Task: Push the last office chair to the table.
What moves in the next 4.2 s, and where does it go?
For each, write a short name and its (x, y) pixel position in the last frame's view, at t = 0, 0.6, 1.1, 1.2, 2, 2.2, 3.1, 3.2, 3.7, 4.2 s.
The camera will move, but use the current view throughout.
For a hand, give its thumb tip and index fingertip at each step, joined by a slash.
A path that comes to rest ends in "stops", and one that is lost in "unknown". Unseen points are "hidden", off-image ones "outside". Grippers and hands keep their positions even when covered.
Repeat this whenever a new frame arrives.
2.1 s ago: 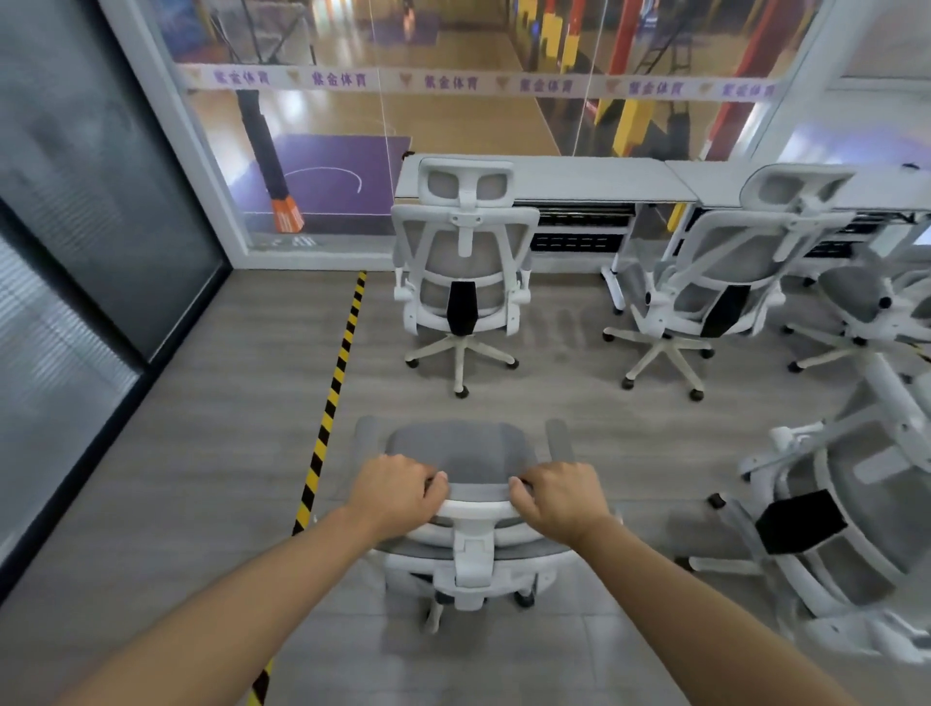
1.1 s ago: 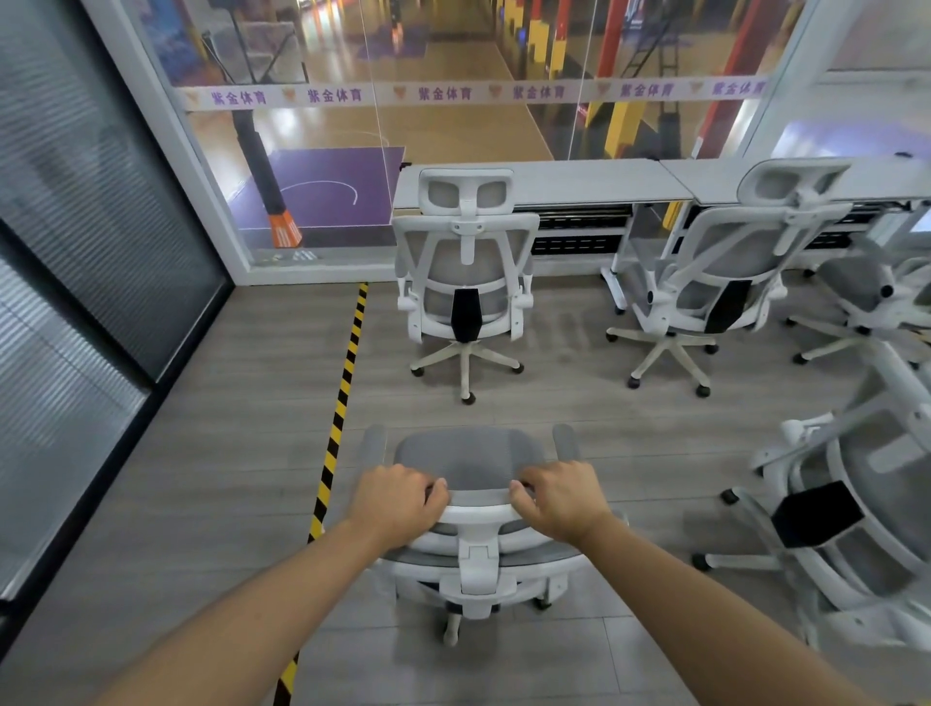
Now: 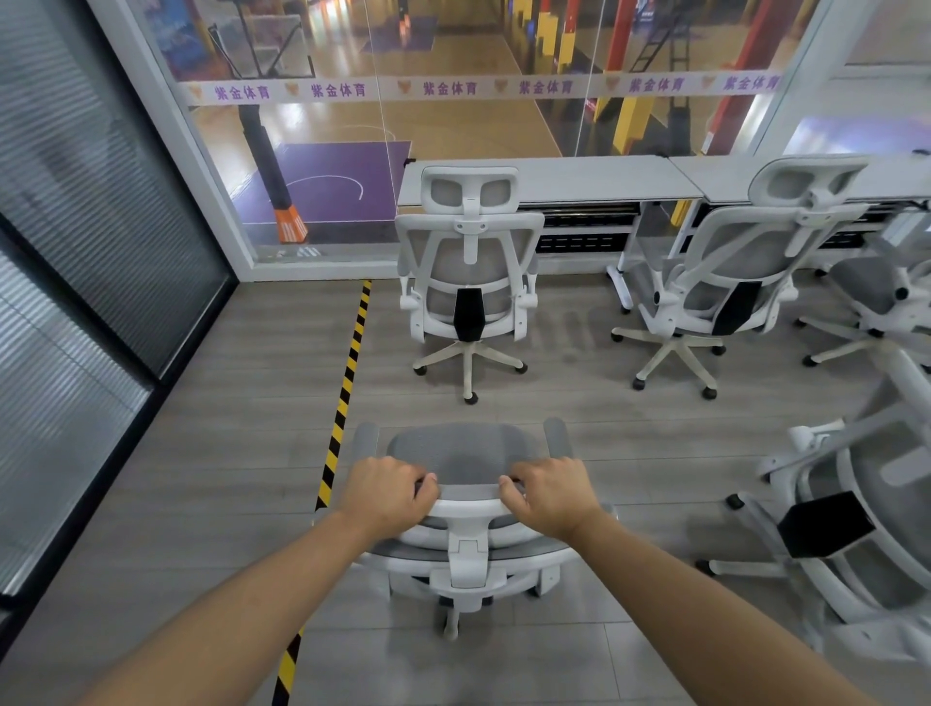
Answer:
white office chair with grey seat: (465, 518) (470, 525) (474, 526) (476, 527) (474, 527) (475, 525) (472, 529) (472, 529) (469, 535) (466, 548)
left hand: (430, 472)/(406, 497) (435, 477)/(410, 501) (441, 476)/(415, 500) (441, 475)/(416, 500) (440, 474)/(414, 496) (440, 475)/(414, 498) (435, 478)/(410, 502) (435, 477)/(409, 503) (436, 480)/(412, 505) (480, 467)/(463, 486)
right hand: (506, 477)/(538, 497) (513, 482)/(546, 501) (518, 480)/(549, 500) (518, 480)/(551, 500) (516, 481)/(548, 502) (518, 480)/(550, 500) (515, 480)/(547, 501) (516, 480)/(548, 501) (516, 484)/(544, 502) (564, 486)/(565, 492)

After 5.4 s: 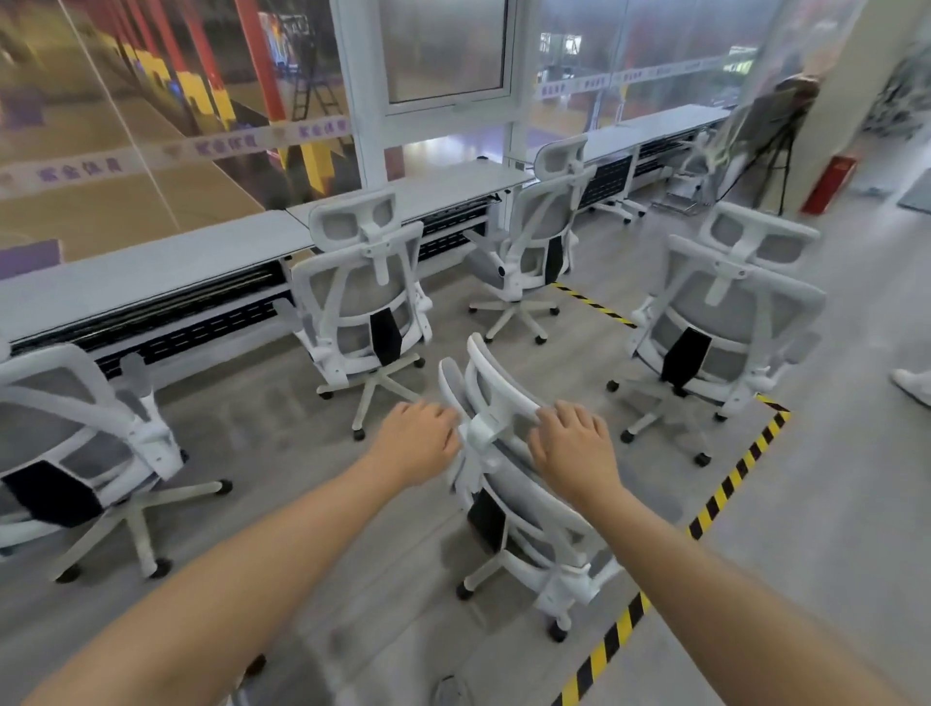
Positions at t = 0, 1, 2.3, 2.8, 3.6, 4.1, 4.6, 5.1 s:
white office chair with grey seat: (527, 488) (549, 425) (570, 469) (566, 469) (554, 454) (562, 439) (569, 426) (570, 431)
left hand: (452, 428)/(452, 420) (561, 326)/(547, 338) (628, 395)/(612, 428) (618, 395)/(604, 428) (585, 387)/(578, 416) (595, 373)/(584, 402) (597, 364)/(586, 392) (590, 376)/(587, 402)
right hand: (540, 432)/(545, 425) (601, 337)/(609, 349) (664, 362)/(672, 372) (645, 368)/(659, 376) (624, 353)/(637, 364) (625, 344)/(637, 350) (627, 336)/(638, 346) (622, 346)/(632, 354)

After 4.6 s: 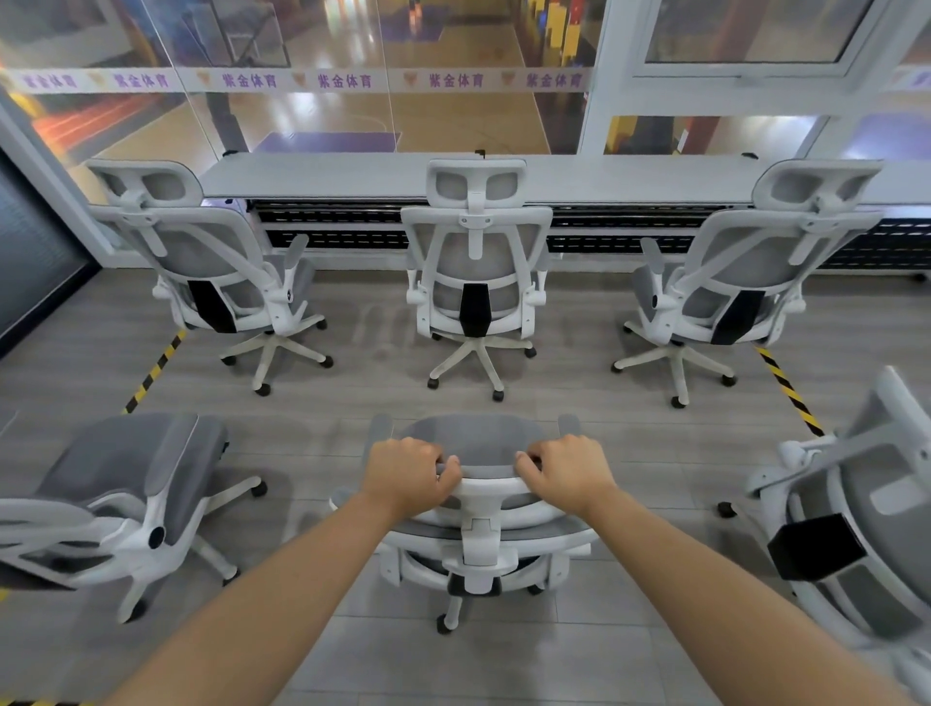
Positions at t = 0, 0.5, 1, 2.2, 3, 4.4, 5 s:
white office chair with grey seat: (479, 504) (467, 508) (468, 507) (452, 506) (459, 506) (492, 513) (492, 513)
left hand: (448, 457)/(419, 477) (425, 464)/(398, 487) (422, 467)/(392, 491) (399, 461)/(373, 484) (406, 461)/(380, 484) (566, 462)/(544, 470) outside/(908, 496)
right hand: (524, 452)/(551, 475) (505, 458)/(533, 478) (503, 460)/(531, 480) (481, 456)/(509, 476) (489, 458)/(517, 479) (649, 481)/(647, 495) outside

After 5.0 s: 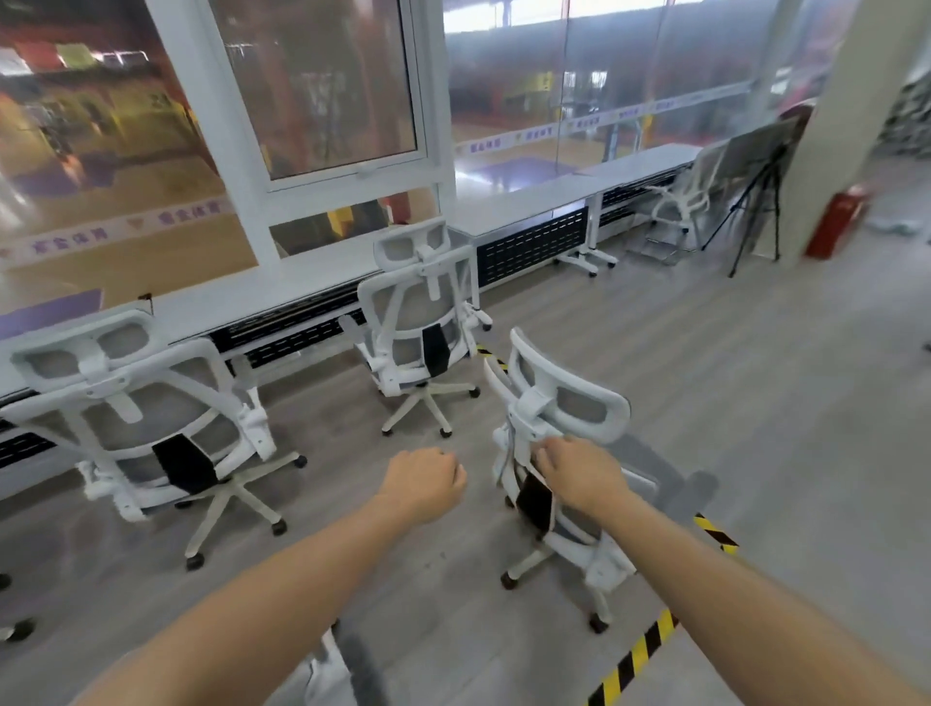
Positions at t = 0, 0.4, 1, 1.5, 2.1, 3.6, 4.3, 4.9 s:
white office chair with grey seat: (570, 466) (570, 466) (570, 426) (593, 403) (597, 411) (599, 425) (592, 435) (587, 435)
left hand: (459, 462)/(444, 481) (525, 378)/(521, 378) (551, 326)/(532, 340) (600, 322)/(582, 339) (618, 333)/(608, 353) (628, 354)/(628, 382) (615, 367)/(618, 391) (608, 368)/(611, 391)
right hand: (541, 447)/(548, 460) (571, 395)/(579, 385) (566, 332)/(584, 354) (620, 328)/(638, 339) (652, 330)/(666, 346) (660, 332)/(678, 339) (651, 341)/(666, 350) (644, 340)/(659, 349)

